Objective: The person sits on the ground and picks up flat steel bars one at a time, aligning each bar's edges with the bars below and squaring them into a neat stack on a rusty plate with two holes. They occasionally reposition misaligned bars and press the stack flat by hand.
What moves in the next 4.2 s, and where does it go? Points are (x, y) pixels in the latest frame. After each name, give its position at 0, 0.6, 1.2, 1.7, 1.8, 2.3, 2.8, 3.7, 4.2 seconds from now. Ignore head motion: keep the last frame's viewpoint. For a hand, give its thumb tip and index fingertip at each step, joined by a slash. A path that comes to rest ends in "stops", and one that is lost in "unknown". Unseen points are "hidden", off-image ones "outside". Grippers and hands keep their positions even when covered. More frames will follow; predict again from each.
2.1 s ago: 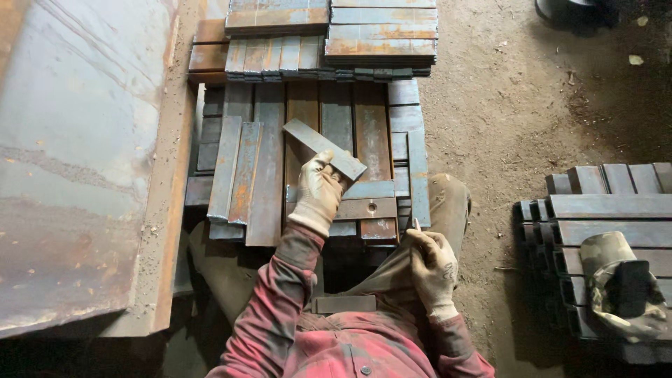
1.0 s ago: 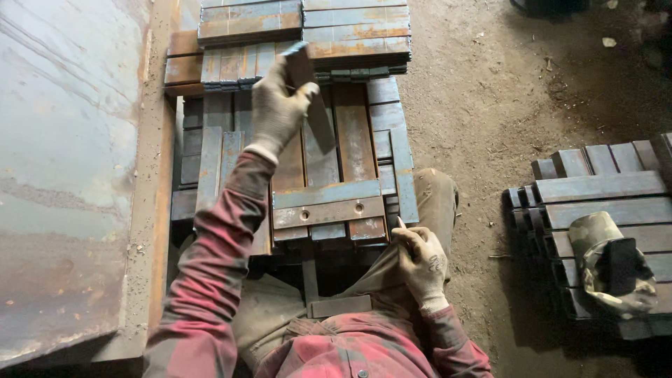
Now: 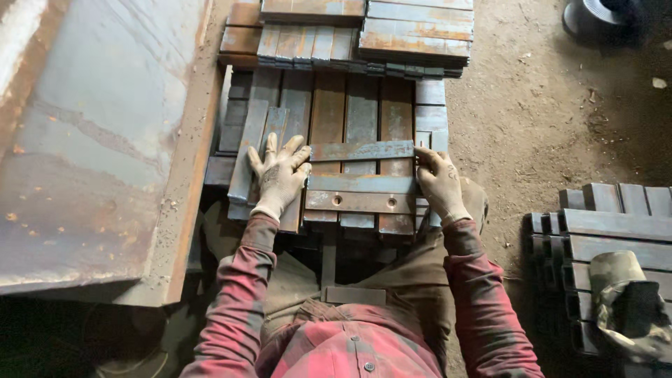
blue-grey flat steel bar with rust patches: (361, 151) (362, 165) stops
plain blue-grey flat steel bar: (248, 149) (248, 149) (243, 153) (260, 131) (297, 131) (365, 138) (369, 147) (362, 148) (362, 148)
white chalk stick: (421, 147) (423, 164) (447, 198) (444, 206) (442, 205) stops
left hand: (313, 160)/(315, 143) (317, 174)/(317, 156) (270, 149)/(244, 132) (267, 137)/(260, 124) (295, 137)/(295, 125) (368, 131)/(372, 124) (375, 139)/(377, 132) (284, 133)/(265, 114) (257, 140)/(241, 132)
right hand: (419, 162)/(411, 140) (422, 182)/(413, 161) (441, 215)/(440, 200) (441, 224)/(439, 209) (438, 228)/(436, 211) stops

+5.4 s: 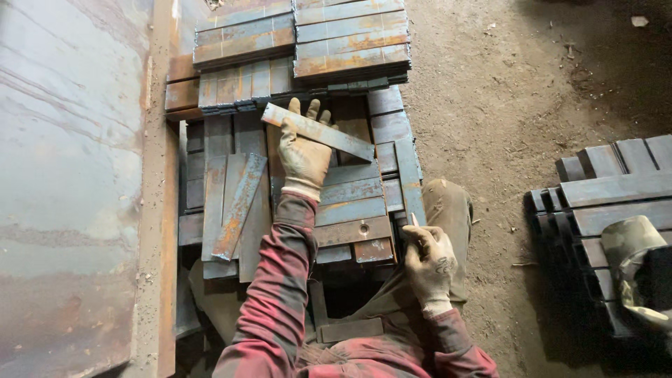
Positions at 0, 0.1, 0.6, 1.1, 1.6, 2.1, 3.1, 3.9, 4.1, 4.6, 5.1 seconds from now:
blue-grey flat steel bar with rusty end: (318, 132) (317, 130) (321, 146) (323, 155) (320, 159) (315, 161) (316, 167) stops
L-shaped steel try square: (320, 313) (320, 313) hidden hidden hidden hidden (319, 321) (403, 305) (386, 252) (377, 226) (377, 227)
white chalk stick: (415, 220) (414, 219) (413, 220) (407, 160) (381, 143) (378, 146) (331, 308) (390, 301) (398, 246) (398, 226) (396, 227)
left hand: (278, 103)/(295, 79) (283, 100)/(292, 78) (292, 145)/(278, 155) (268, 164)/(269, 158) (262, 175)/(270, 171) (261, 175)/(267, 175) (325, 310)/(317, 321) (356, 340)/(362, 316) (345, 294)/(347, 272) (353, 268)/(350, 242) (345, 267)/(338, 244)
right hand: (413, 240)/(409, 227) (411, 241)/(408, 227) (411, 241)/(406, 229) (399, 180)/(396, 165) (377, 153)/(372, 140) (374, 162)/(363, 142) (338, 345)/(331, 318) (405, 324)/(394, 308) (400, 276)/(396, 258) (390, 250)/(393, 232) (387, 250)/(391, 233)

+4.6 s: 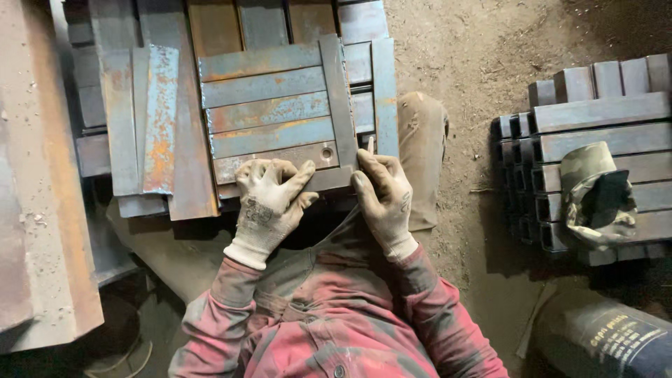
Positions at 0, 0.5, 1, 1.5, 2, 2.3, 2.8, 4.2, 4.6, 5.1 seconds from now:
blue steel bar with a rust band: (385, 99) (385, 99) (385, 99) (385, 99) (388, 97) (388, 98) (381, 155) (383, 133) (379, 135) (383, 114)
left hand: (315, 195)/(312, 164) (306, 194)/(297, 167) (304, 193)/(306, 164) (302, 193)/(324, 157) (304, 190)/(327, 150) (303, 193)/(325, 154) stops
right hand: (359, 173)/(364, 152) (355, 173)/(362, 153) (360, 170)/(361, 151) (360, 170)/(361, 151) (377, 121)/(408, 105) (379, 123)/(396, 118) (391, 173)/(388, 164) (391, 149)/(388, 138) (390, 149)/(386, 139) (393, 130)/(389, 123)

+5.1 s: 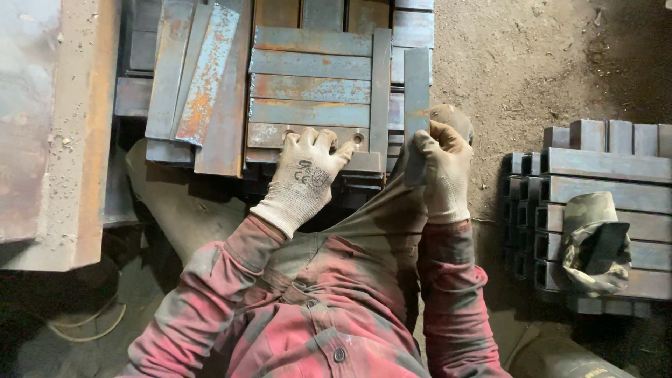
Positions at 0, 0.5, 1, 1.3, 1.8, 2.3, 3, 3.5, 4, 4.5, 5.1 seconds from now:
L-shaped steel try square: (379, 129) (379, 128) (379, 128) (379, 128) (379, 128) (348, 128) (349, 128) (350, 128) (353, 126) stops
white chalk stick: hidden hidden hidden hidden (440, 103) (451, 115) (436, 123) (439, 117) (389, 41) (366, 30) (381, 77)
left hand: (323, 173)/(353, 141) (323, 173)/(353, 141) (322, 175)/(353, 141) (322, 176)/(353, 140) (318, 174)/(351, 143) (288, 171)/(318, 144) (290, 173)/(318, 146) (343, 139)/(337, 104) (359, 119)/(352, 68) (352, 116)/(351, 78) (354, 109)/(354, 72)
right hand: (422, 133)/(419, 126) (421, 125)/(417, 118) (420, 125)/(415, 117) (419, 124)/(415, 117) (420, 117)/(425, 107) (443, 134)/(446, 124) (440, 129)/(445, 118) (443, 127)/(448, 113) (394, 52)/(396, 36) (379, 36)/(369, 24) (387, 80)/(381, 68)

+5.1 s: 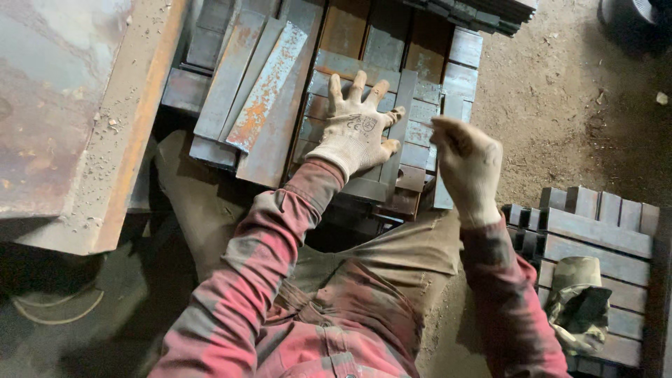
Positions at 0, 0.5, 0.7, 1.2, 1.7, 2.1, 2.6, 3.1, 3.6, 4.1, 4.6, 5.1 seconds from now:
L-shaped steel try square: (392, 161) (390, 159) (393, 161) (393, 161) (319, 160) (323, 149) (323, 150) stops
white chalk stick: (432, 127) (415, 116) (411, 189) (416, 196) (388, 178) (388, 173) (395, 169) (399, 170) (397, 170) (396, 171) (398, 168) (404, 147)
left hand: (396, 148)/(400, 113) (393, 147)/(400, 115) (396, 150)/(396, 113) (366, 196)/(362, 176) (334, 199)/(336, 196) (344, 190)/(335, 206) (331, 189)/(308, 161) (332, 191)/(314, 167) (332, 191)/(312, 168) (327, 192)/(311, 167) (324, 186)/(313, 168) (335, 113)/(339, 91)
right hand: (436, 131)/(434, 119) (424, 120)/(416, 112) (423, 193)/(418, 181) (401, 232)/(420, 200) (376, 214)/(383, 182) (381, 209)/(383, 179) (382, 204)/(396, 176) (383, 206)/(398, 180) (382, 207)/(394, 179) (383, 206)/(392, 180) (383, 204)/(395, 175) (408, 161)/(409, 142)

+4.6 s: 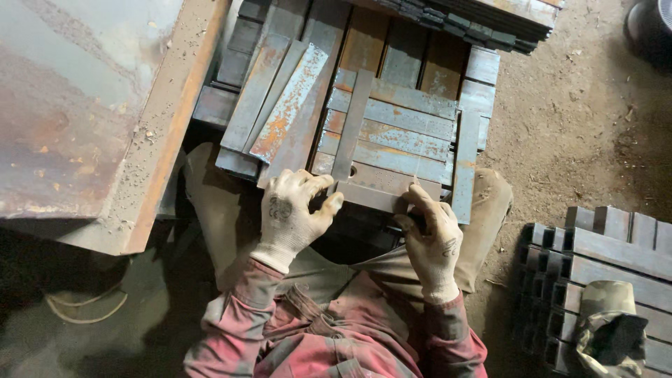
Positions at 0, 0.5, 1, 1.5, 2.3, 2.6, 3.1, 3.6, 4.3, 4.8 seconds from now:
L-shaped steel try square: (343, 162) (346, 162) (344, 162) (343, 162) (343, 160) (343, 159) (340, 163) (348, 238) (351, 270) (351, 270)
white chalk stick: (415, 182) (420, 162) (374, 73) (354, 148) (355, 148) (383, 221) (388, 187) (391, 267) (393, 290) (456, 176)
left hand: (341, 198)/(331, 180) (354, 129)/(358, 108) (355, 128)/(357, 107) (350, 117)/(354, 110) (349, 116)/(354, 108) (346, 117)/(351, 103) (349, 206)/(355, 207) (336, 247)/(332, 269) (350, 274)/(338, 273) (327, 166)/(307, 135)
right hand: (399, 217)/(411, 188) (424, 175)/(425, 156) (382, 77)/(380, 69) (372, 155)/(358, 143) (367, 151)/(358, 142) (388, 228)/(387, 207) (380, 229)/(382, 197) (389, 300)/(389, 281) (394, 327)/(389, 302) (436, 195)/(446, 182)

